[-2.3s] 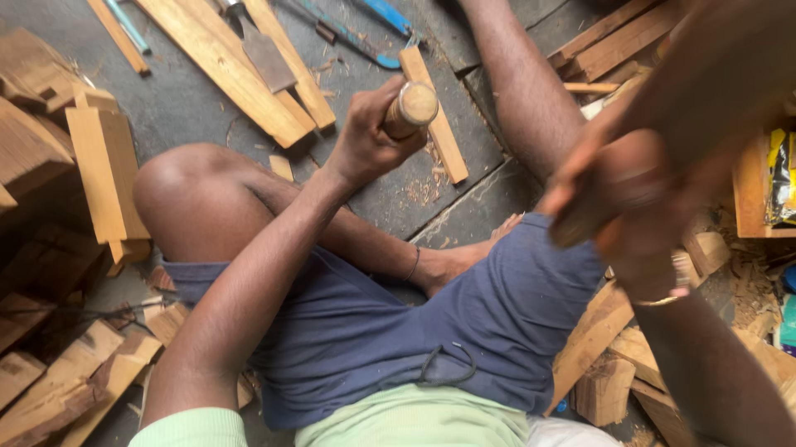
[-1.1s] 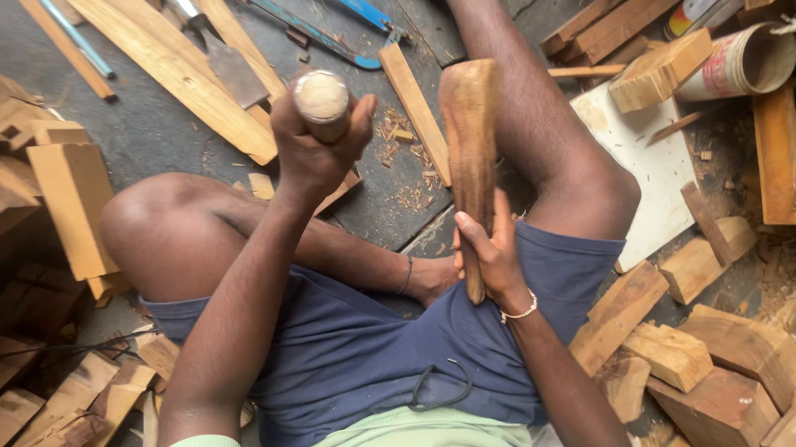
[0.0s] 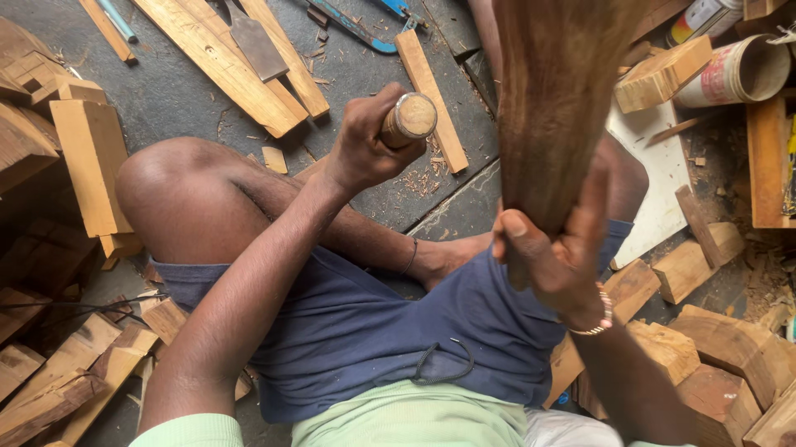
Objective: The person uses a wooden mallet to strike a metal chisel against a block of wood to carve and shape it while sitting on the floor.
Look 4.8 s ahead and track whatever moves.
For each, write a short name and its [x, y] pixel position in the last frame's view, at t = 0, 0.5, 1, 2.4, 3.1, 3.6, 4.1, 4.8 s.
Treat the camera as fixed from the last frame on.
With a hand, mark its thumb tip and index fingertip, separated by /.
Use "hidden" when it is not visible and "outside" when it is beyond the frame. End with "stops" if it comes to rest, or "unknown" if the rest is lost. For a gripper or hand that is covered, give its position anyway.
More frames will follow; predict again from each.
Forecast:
wooden club mallet: [553, 106] [612, 105] [613, 120] [479, 154] [566, 131] [607, 119] [536, 131] [543, 124]
wooden-handled metal chisel: [400, 127] [410, 121] [406, 123] [384, 41] [467, 86] [453, 77] [471, 93] [444, 48]
left hand: [429, 135]/[416, 123] [432, 132]/[422, 116] [429, 131]/[417, 118] [434, 52]/[411, 46] [483, 110]/[471, 80] [468, 89]/[459, 55] [482, 111]/[477, 82] [469, 65]/[461, 42]
right hand: [507, 213]/[548, 152] [530, 211]/[582, 137] [527, 208]/[542, 167] [472, 209]/[475, 187] [537, 193]/[538, 176] [585, 164]/[567, 166] [541, 170]/[551, 142] [544, 147]/[536, 137]

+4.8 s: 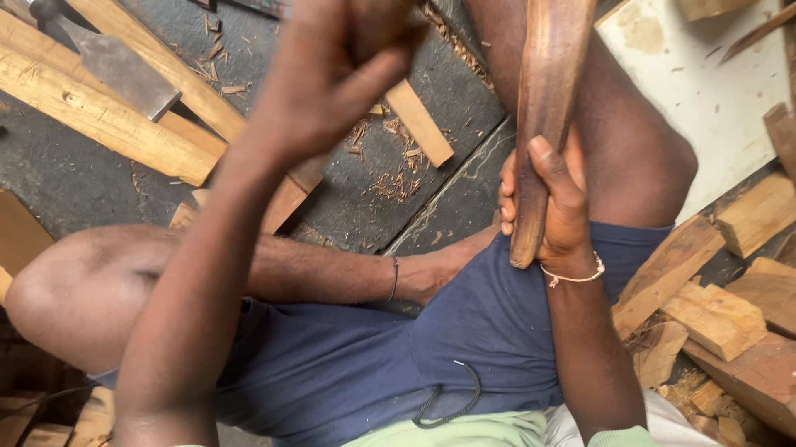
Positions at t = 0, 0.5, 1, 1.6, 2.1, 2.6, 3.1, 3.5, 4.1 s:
wooden club mallet: [547, 99] [580, 102] [525, 108] [396, 76] [341, 132] stops
wooden-handled metal chisel: [373, 27] [439, 66] [442, 87] [311, 96] [381, 86] [456, 69] [471, 64] [478, 63] [455, 67]
small reddish-brown wood block: [284, 201] [284, 201] [284, 201] [284, 201] [304, 180] [290, 197] [298, 181] [296, 184] [304, 182]
left hand: [416, 47]/[398, 11] [452, 87]/[441, 45] [449, 111]/[448, 65] [343, 5]/[321, 18] [336, 197]/[309, 122] [292, 181]/[294, 168] [296, 199]/[285, 173] [290, 196]/[272, 168] [283, 184]/[279, 174]
right hand: [546, 137]/[543, 105] [567, 150]/[568, 111] [514, 179]/[530, 124] [413, 171]/[450, 93] [406, 170]/[395, 161] [439, 143]/[425, 134] [440, 157]/[431, 120] [443, 157]/[437, 118] [429, 163]/[423, 126]

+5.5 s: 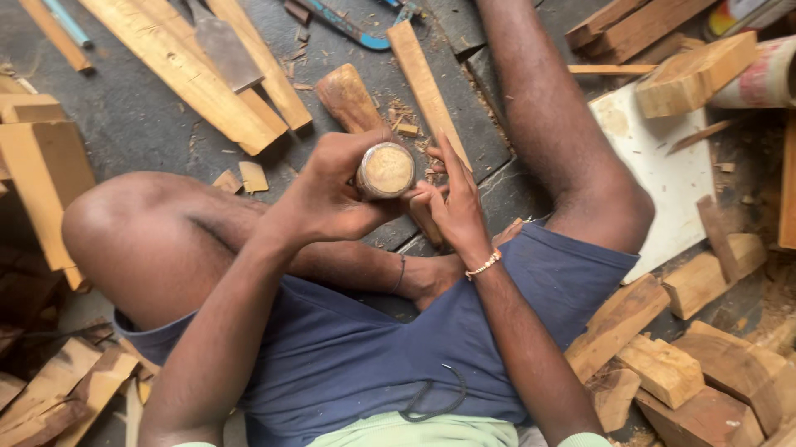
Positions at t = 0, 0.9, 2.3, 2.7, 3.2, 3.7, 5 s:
wooden club mallet: [371, 134] [466, 123] [449, 173] [371, 202] [312, 262] [428, 177] [367, 241]
wooden-handled metal chisel: [382, 176] [369, 188] [343, 207] [319, 200] [289, 192] [260, 185] [361, 189]
left hand: [423, 199]/[402, 172] [410, 194]/[382, 193] [394, 189]/[376, 194] [368, 201]/[359, 186] [371, 202]/[358, 180] [330, 172]/[301, 143] [392, 188]/[371, 179]
right hand: [422, 186]/[437, 133] [448, 232]/[463, 183] [463, 280]/[498, 218] [478, 367]/[545, 256] [467, 366]/[517, 260] [473, 310]/[510, 222] [461, 322]/[472, 229]

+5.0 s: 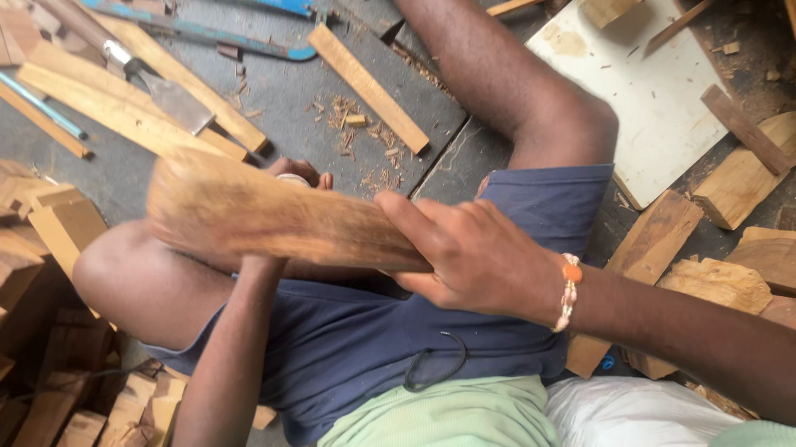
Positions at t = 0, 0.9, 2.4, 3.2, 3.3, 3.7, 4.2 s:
wooden club mallet: [286, 221] [209, 217] [384, 167] stops
wooden-handled metal chisel: [292, 181] hidden [299, 148] [280, 175] [283, 166] [260, 172] [291, 164]
left hand: [324, 175]/[297, 169] [294, 188]/[271, 168] [334, 143]/[317, 151] [322, 155]/[303, 164] [324, 156]/[305, 163] [306, 151]/[292, 162] [327, 150]/[304, 164]
right hand: [399, 282]/[385, 190] [364, 283]/[375, 151] [378, 207]/[395, 183] stops

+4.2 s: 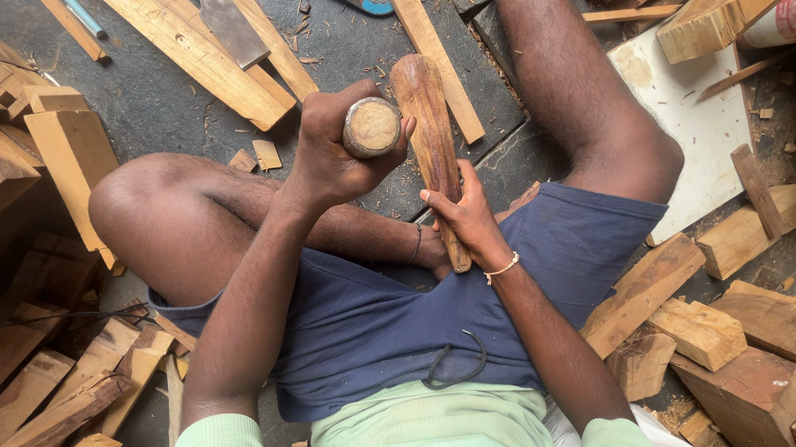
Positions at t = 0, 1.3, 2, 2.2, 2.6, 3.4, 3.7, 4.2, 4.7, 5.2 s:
wooden club mallet: [433, 149] [434, 151] [435, 150] [435, 149] [440, 148] [676, 125] [534, 105] [455, 117] [520, 197] [487, 212]
wooden-handled metal chisel: [369, 132] [383, 128] [384, 125] [383, 123] [386, 125] [384, 131] [381, 132] [381, 132] [353, 136] [385, 162]
left hand: [414, 125]/[384, 134] [425, 131]/[409, 120] [425, 135]/[414, 112] [425, 134]/[411, 121] [422, 139]/[406, 124] [419, 142]/[398, 137] [419, 143]/[398, 133] [413, 142]/[400, 132] [398, 134]/[369, 145] [425, 161]/[398, 163]
right hand: [421, 192]/[438, 167] [420, 191]/[440, 164] [421, 191]/[439, 163] [424, 190]/[438, 164] [428, 194]/[444, 163] [567, 229]/[572, 181] [508, 227]/[540, 147] [484, 250]/[532, 139] [506, 268]/[524, 219] [487, 273]/[500, 229]

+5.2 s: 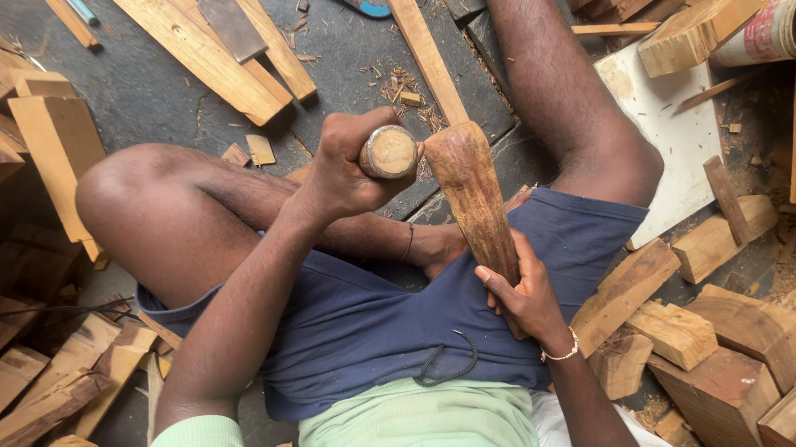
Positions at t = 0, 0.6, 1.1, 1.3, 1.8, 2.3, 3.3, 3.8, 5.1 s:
wooden club mallet: [479, 211] [492, 203] [494, 204] [492, 202] [521, 151] [419, 141] [410, 139] [465, 213] [462, 198]
wooden-handled metal chisel: [386, 155] [383, 155] [388, 133] [392, 133] [399, 124] [388, 136] [368, 159] [367, 132] [391, 137]
left hand: [425, 155]/[398, 157] [422, 155]/[397, 155] [425, 147]/[408, 137] [426, 148]/[410, 134] [427, 142]/[412, 130] [426, 157]/[418, 132] [421, 166]/[418, 134] [411, 128]/[378, 133] [420, 150]/[402, 132]
right hand: [478, 271]/[491, 229] [489, 260]/[500, 221] [488, 258]/[499, 221] [486, 257]/[497, 220] [502, 250]/[524, 202] [478, 269]/[505, 173] [453, 264]/[484, 181] [456, 263]/[469, 226] [456, 245]/[467, 212]

